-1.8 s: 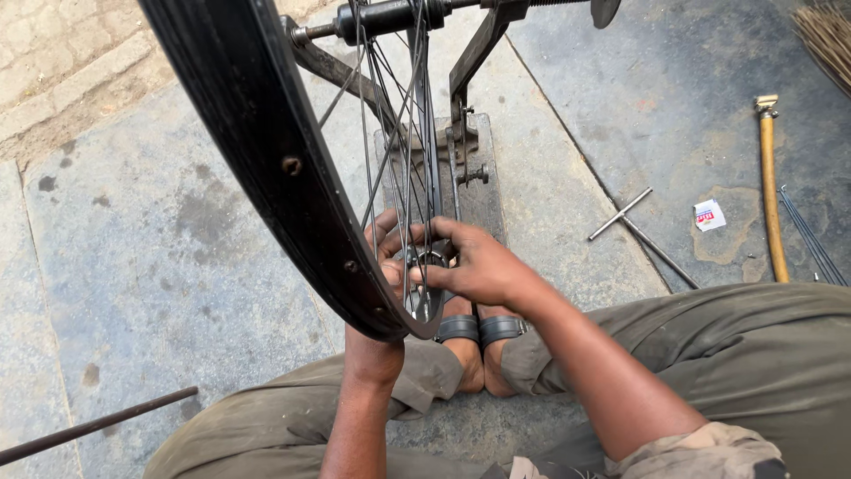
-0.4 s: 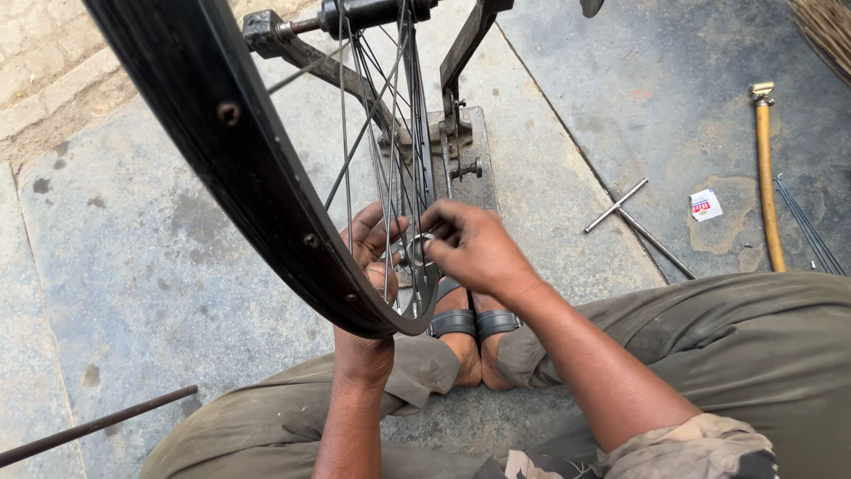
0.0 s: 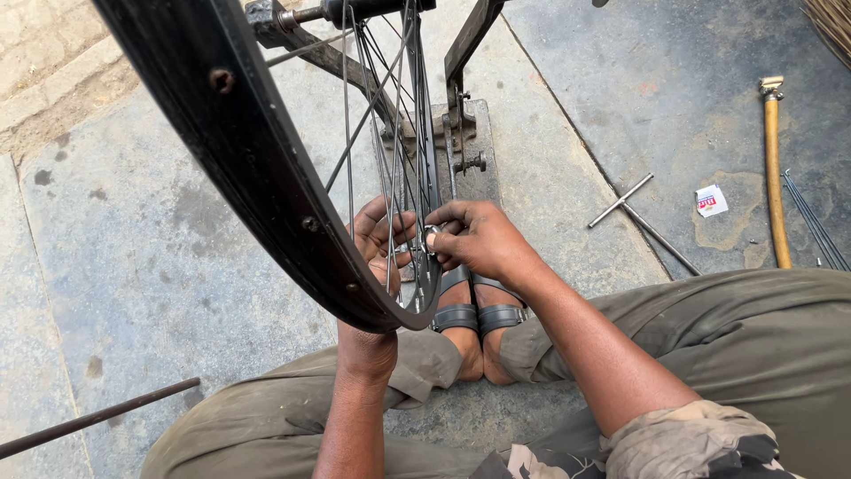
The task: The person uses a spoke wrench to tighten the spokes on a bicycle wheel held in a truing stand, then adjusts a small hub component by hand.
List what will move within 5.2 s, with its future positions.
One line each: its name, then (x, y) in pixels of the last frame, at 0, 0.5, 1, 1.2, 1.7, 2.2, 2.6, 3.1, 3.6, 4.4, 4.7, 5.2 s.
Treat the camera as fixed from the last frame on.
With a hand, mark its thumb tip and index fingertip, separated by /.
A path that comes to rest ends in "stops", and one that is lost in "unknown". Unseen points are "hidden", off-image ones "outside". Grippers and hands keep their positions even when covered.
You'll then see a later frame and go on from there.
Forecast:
left hand: (386, 247)/(383, 205) (397, 255)/(388, 206) (409, 256)/(385, 207) (403, 258)/(384, 208) (397, 267)/(388, 210) (387, 249)/(378, 205) (389, 257)/(388, 203) (393, 265)/(384, 210) (389, 267)/(387, 216) (408, 230)/(407, 219) (408, 232)/(407, 223) (406, 240)/(396, 225)
right hand: (430, 241)/(429, 225) (421, 246)/(424, 229) (418, 244)/(433, 236) (419, 237)/(424, 225) (418, 247)/(404, 229) (414, 258)/(428, 238) (423, 256)/(415, 240) (419, 259)/(420, 238) (419, 257)/(428, 242) (432, 235)/(433, 225) (427, 240)/(431, 232) (420, 255)/(433, 229)

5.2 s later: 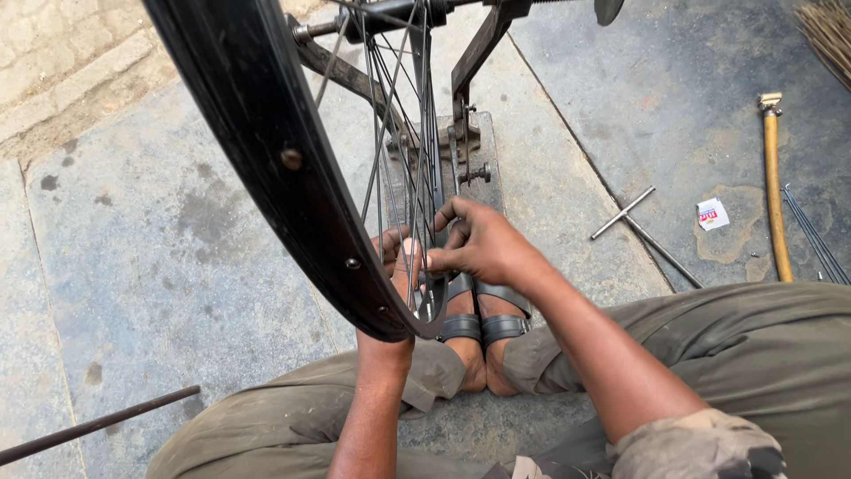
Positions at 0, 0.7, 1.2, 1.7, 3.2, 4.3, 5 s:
left hand: (411, 247)/(401, 231) (405, 251)/(395, 235) (405, 249)/(393, 228) (407, 251)/(392, 232) (406, 227)/(413, 216) (423, 238)/(410, 222) (429, 244)/(404, 220)
right hand: (425, 261)/(438, 236) (416, 280)/(423, 257) (441, 265)/(419, 253) (429, 272)/(419, 256) (422, 278)/(421, 247) (428, 260)/(424, 246) (431, 266)/(416, 244)

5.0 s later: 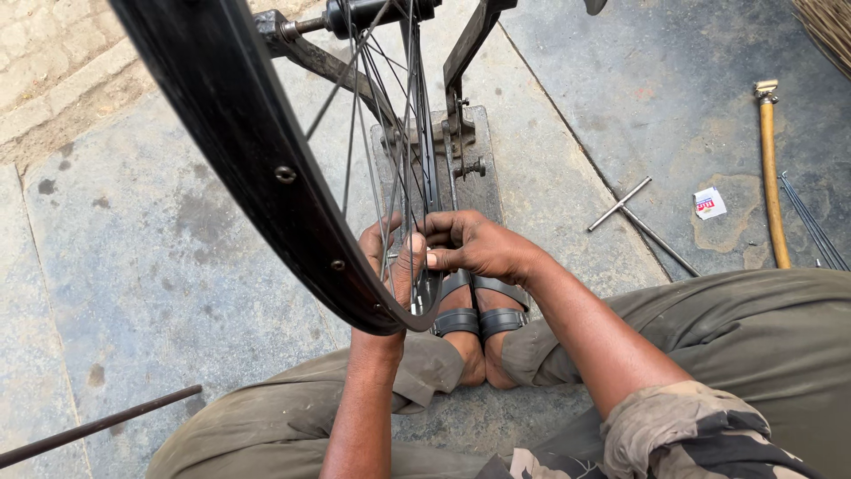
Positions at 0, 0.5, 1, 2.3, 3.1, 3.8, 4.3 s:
left hand: (421, 239)/(397, 216) (420, 241)/(395, 217) (399, 237)/(395, 214) (380, 249)/(378, 217) (408, 235)/(410, 220) (400, 239)/(405, 221) (387, 253)/(394, 227)
right hand: (425, 261)/(410, 240) (415, 248)/(428, 225) (424, 244)/(421, 238) (417, 260)/(423, 239) (437, 243)/(436, 228) (420, 260)/(419, 234) (420, 258)/(411, 243)

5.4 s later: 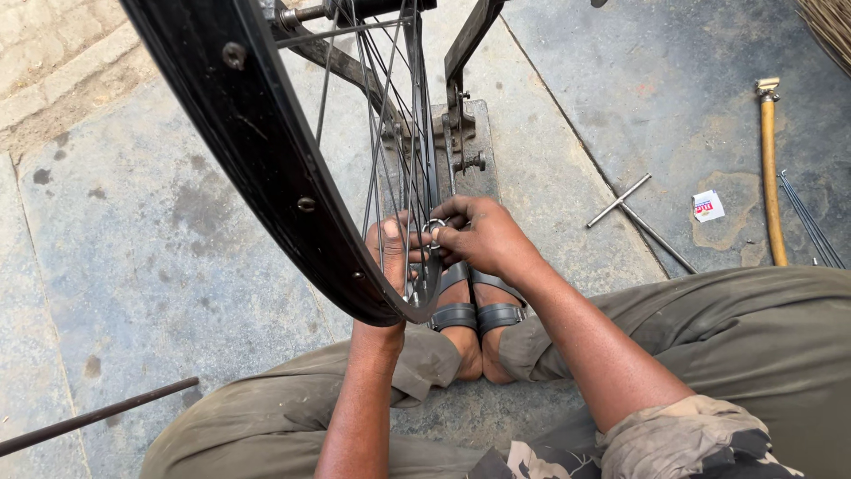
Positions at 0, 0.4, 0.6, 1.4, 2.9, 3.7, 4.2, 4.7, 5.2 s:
round metal spoke wrench: (435, 233) (431, 248) (432, 245) (437, 234) (425, 255) (427, 260) (424, 256) (450, 232) (433, 243)
left hand: (390, 222)/(411, 217) (391, 227)/(399, 215) (396, 229)/(398, 214) (401, 219)/(421, 216) (394, 227)/(396, 206) (393, 230)/(408, 211) (397, 232)/(408, 210) (404, 227)/(414, 213) (403, 225)/(418, 213)
right hand: (433, 232)/(436, 222) (432, 245)/(428, 228) (423, 250)/(438, 231) (435, 231)/(432, 220) (429, 256)/(409, 238) (432, 248)/(422, 251) (413, 268)/(432, 253) (450, 231)/(438, 215) (429, 253)/(431, 229)

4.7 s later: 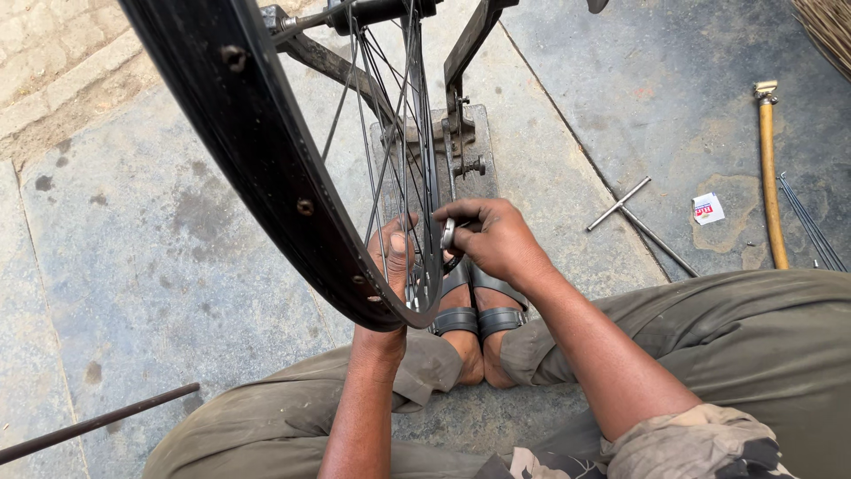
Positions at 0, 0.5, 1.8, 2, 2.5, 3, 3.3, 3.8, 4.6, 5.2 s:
round metal spoke wrench: (448, 234) (431, 246) (442, 226) (435, 232) (426, 247) (424, 249) (426, 244) (449, 216) (428, 244) (428, 249)
left hand: (402, 230)/(412, 216) (400, 228)/(415, 216) (380, 243)/(406, 215) (375, 245)/(405, 220) (393, 236)/(398, 224) (384, 241)/(397, 218) (391, 228)/(405, 209) (392, 235)/(404, 205) (390, 242)/(398, 207) (379, 221)/(388, 200)
right hand: (448, 233)/(436, 217) (427, 256)/(429, 232) (443, 222)/(441, 213) (431, 235)/(432, 220) (406, 256)/(427, 230) (422, 253)/(426, 236) (430, 239)/(425, 227) (455, 214)/(452, 200) (414, 252)/(423, 234) (423, 247)/(422, 234)

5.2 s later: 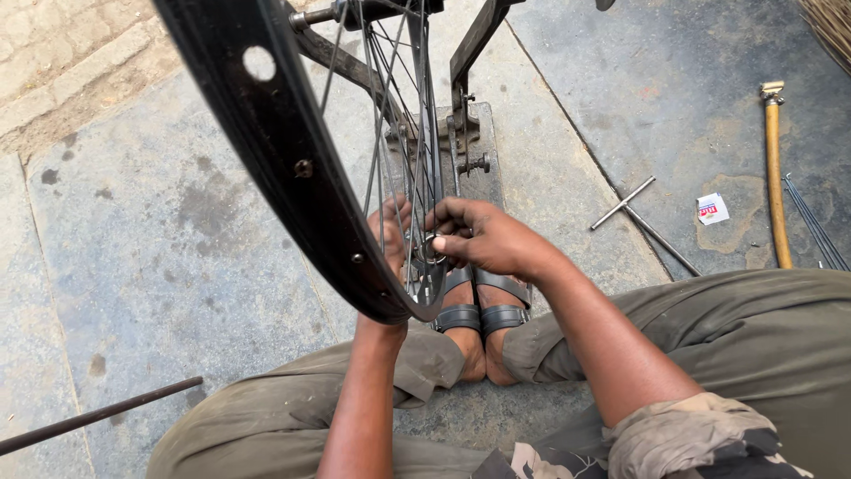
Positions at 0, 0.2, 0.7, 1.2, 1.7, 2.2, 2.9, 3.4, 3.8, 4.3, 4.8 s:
round metal spoke wrench: (433, 247) (434, 248) (445, 228) (439, 235) (429, 244) (430, 251) (427, 252) (431, 252) (427, 247) (429, 234) (444, 240)
left hand: (387, 219)/(395, 199) (410, 226)/(415, 209) (400, 226)/(416, 217) (404, 223)/(428, 215) (407, 225)/(428, 224) (404, 230)/(430, 221) (401, 231)/(409, 213) (401, 233)/(408, 211) (403, 233)/(407, 211) (407, 228)/(414, 211) (424, 237)/(412, 214)
right hand: (429, 245)/(428, 233) (428, 252)/(434, 236) (444, 225)/(445, 212) (437, 232)/(437, 223) (426, 247)/(426, 221) (436, 248)/(415, 231) (421, 260)/(422, 242) (433, 246)/(410, 236) (413, 258)/(430, 240) (432, 233)/(439, 221) (438, 239)/(437, 227)

